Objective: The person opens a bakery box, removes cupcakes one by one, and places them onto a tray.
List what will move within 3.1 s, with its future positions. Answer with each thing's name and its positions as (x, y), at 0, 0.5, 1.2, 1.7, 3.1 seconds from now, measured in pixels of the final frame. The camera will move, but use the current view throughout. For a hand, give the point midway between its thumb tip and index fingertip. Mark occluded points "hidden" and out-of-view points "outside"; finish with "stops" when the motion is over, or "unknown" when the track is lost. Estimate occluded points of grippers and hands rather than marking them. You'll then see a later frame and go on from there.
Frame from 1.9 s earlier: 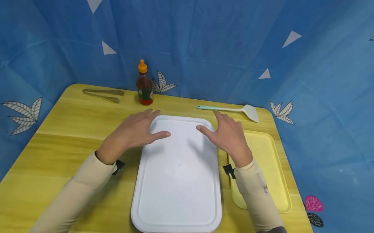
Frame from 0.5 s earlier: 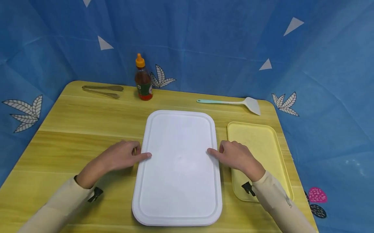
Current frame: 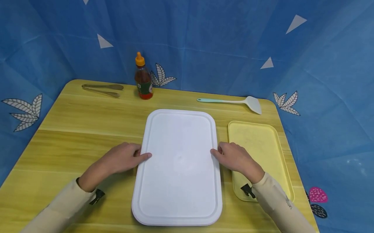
white plastic box lid: (178, 163) (178, 163) (168, 159) (156, 156) (117, 150)
left hand: (146, 157) (144, 156) (133, 150) (120, 147) (84, 145)
right hand: (217, 153) (217, 153) (211, 147) (200, 143) (165, 135)

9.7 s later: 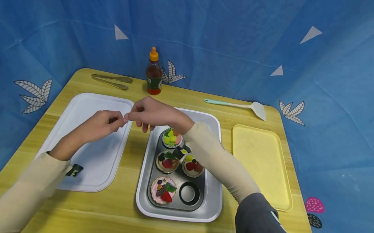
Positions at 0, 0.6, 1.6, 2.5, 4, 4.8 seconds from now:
pink frosted cupcake with strawberry: (164, 190) (164, 190) (162, 192) (161, 192) (160, 191) (198, 160)
left hand: (127, 124) (150, 136) (154, 136) stops
right hand: (132, 120) (154, 157) (156, 188) (157, 197) (157, 191) (190, 159)

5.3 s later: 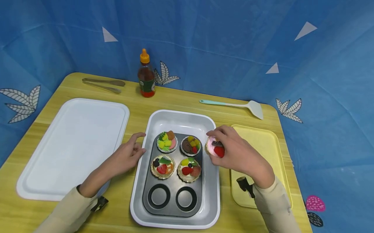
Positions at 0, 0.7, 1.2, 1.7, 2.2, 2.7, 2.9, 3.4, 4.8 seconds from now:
pink frosted cupcake with strawberry: (217, 147) (240, 132) (245, 130) stops
right hand: (211, 145) (234, 129) (240, 128) (239, 128) (239, 128) (239, 128) (238, 128) (238, 124) (198, 148)

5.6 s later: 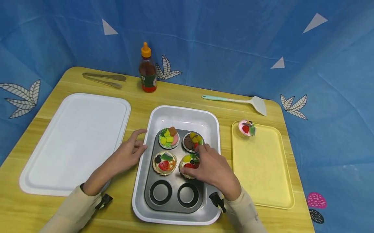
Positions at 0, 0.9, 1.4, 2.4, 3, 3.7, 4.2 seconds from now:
cream cupcake with red and yellow fruit: (191, 166) (190, 166) (190, 166) (190, 165) (191, 163) (198, 158) (206, 156)
right hand: (190, 160) (188, 165) (190, 162) (191, 162) (191, 162) (198, 157) (207, 155)

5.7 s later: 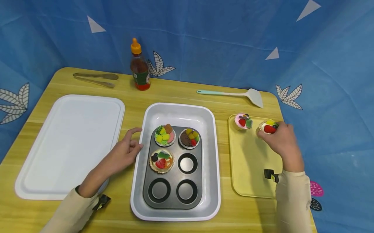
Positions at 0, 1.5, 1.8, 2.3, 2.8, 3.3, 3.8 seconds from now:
right hand: (266, 130) (267, 124) (267, 124) (266, 124) (266, 124) (265, 123) (271, 120)

